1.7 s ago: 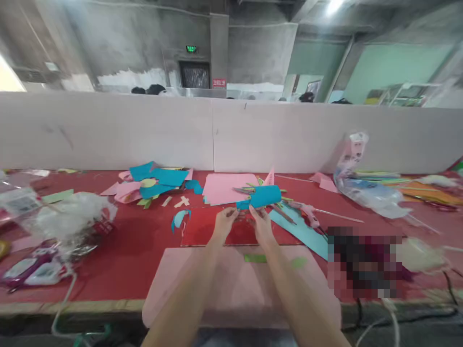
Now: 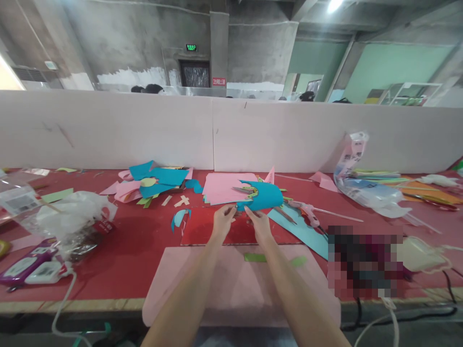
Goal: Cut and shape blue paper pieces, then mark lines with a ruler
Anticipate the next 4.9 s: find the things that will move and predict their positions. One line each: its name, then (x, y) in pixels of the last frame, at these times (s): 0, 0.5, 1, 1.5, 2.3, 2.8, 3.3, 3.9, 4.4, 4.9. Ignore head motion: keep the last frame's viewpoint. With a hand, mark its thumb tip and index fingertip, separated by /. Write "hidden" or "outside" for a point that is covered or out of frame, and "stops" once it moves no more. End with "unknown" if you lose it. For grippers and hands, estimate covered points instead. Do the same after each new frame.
blue paper sheet with cut-out: (265, 196) (267, 197) (267, 195) (272, 205) (271, 209) stops
right hand: (246, 208)/(245, 211) (246, 207)/(247, 215) (244, 208)/(244, 213) (250, 206)/(253, 201) stops

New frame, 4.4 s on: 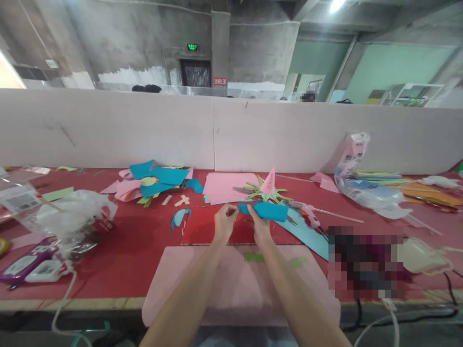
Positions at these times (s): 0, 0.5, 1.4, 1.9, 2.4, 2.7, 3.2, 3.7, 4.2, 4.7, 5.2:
blue paper sheet with cut-out: (270, 211) (272, 210) (272, 207) (272, 207) (272, 207) (265, 201) (266, 201) (263, 199) stops
right hand: (249, 206)/(254, 201) (248, 208)/(254, 201) (246, 209)/(253, 201) (246, 208)/(253, 199) (246, 208)/(249, 206) (242, 209)/(242, 210) (243, 209)/(242, 218) (247, 206)/(246, 215) (247, 206)/(246, 216) (246, 206)/(246, 214) (254, 204)/(252, 211)

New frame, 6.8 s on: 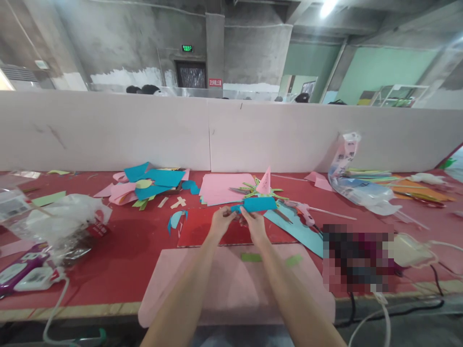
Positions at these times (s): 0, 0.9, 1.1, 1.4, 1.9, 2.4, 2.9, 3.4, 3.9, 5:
right hand: (244, 206)/(244, 214) (241, 208)/(243, 213) (241, 208)/(243, 214) (241, 208)/(243, 213) (239, 211)/(241, 215) (236, 213)/(238, 216) (244, 207)/(245, 211) stops

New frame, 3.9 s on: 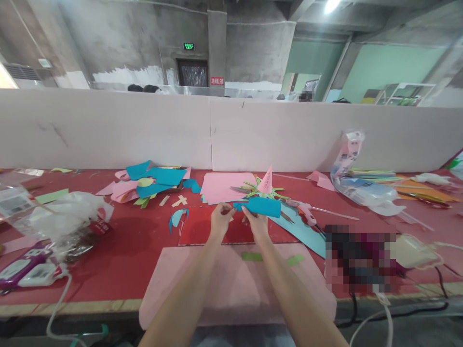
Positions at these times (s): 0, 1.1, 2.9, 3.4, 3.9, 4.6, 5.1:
left hand: (235, 209)/(232, 210) (235, 207)/(234, 213) (237, 205)/(238, 211) (240, 207)/(240, 216) unknown
right hand: (243, 206)/(246, 213) (243, 207)/(248, 218) (248, 205)/(250, 213) (244, 206)/(247, 215) (241, 208)/(243, 214) (241, 208)/(242, 219) (247, 206)/(246, 223)

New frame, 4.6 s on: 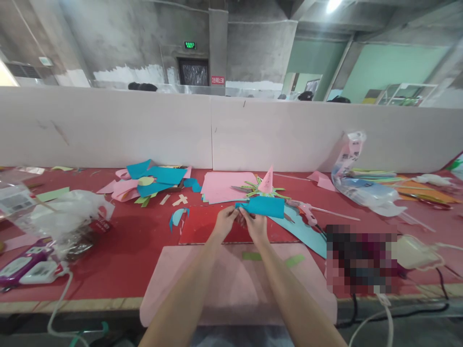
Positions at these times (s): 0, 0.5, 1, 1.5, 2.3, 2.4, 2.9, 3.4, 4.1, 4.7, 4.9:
blue paper sheet with cut-out: (265, 206) (264, 200) (259, 203) (259, 200) (248, 200) (247, 199) (246, 199) (247, 200) (245, 202) (259, 188) (256, 198)
left hand: (242, 207)/(237, 218) (241, 207)/(239, 215) (241, 209)/(238, 217) (242, 210)/(239, 218) (232, 203)/(231, 209) (232, 203)/(231, 205) (223, 198)/(233, 206) (222, 197)/(234, 205) (233, 202)/(238, 206) (247, 213)/(253, 216) (243, 208)/(244, 218)
right hand: (242, 207)/(242, 218) (247, 205)/(246, 222) (246, 206)/(245, 224) (260, 202)/(251, 221) (259, 200)/(257, 209) (256, 201)/(255, 207) (254, 202)/(254, 210) (256, 202)/(256, 209) (247, 209)/(247, 198) (262, 202)/(253, 215) (259, 202)/(252, 221)

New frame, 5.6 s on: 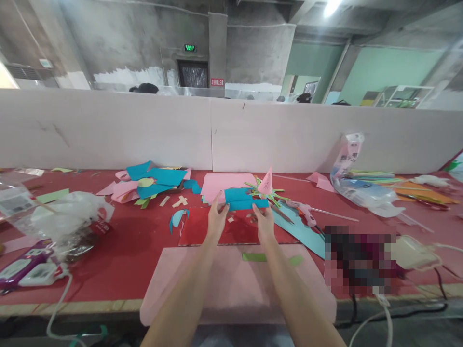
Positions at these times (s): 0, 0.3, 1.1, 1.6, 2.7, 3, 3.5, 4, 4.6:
left hand: (232, 204)/(227, 195) (233, 203)/(230, 201) (233, 204)/(228, 207) (236, 207)/(226, 197) (230, 203)/(235, 204) (240, 210)/(239, 216) (232, 204)/(238, 211) (240, 212)/(241, 215) (242, 213)/(241, 211)
right hand: (254, 205)/(258, 199) (252, 206)/(254, 201) (253, 205)/(254, 200) (247, 206)/(248, 204) (246, 207)/(249, 205) (243, 209)/(244, 206) (244, 209)/(243, 211) (248, 208)/(246, 213) (244, 209)/(245, 208)

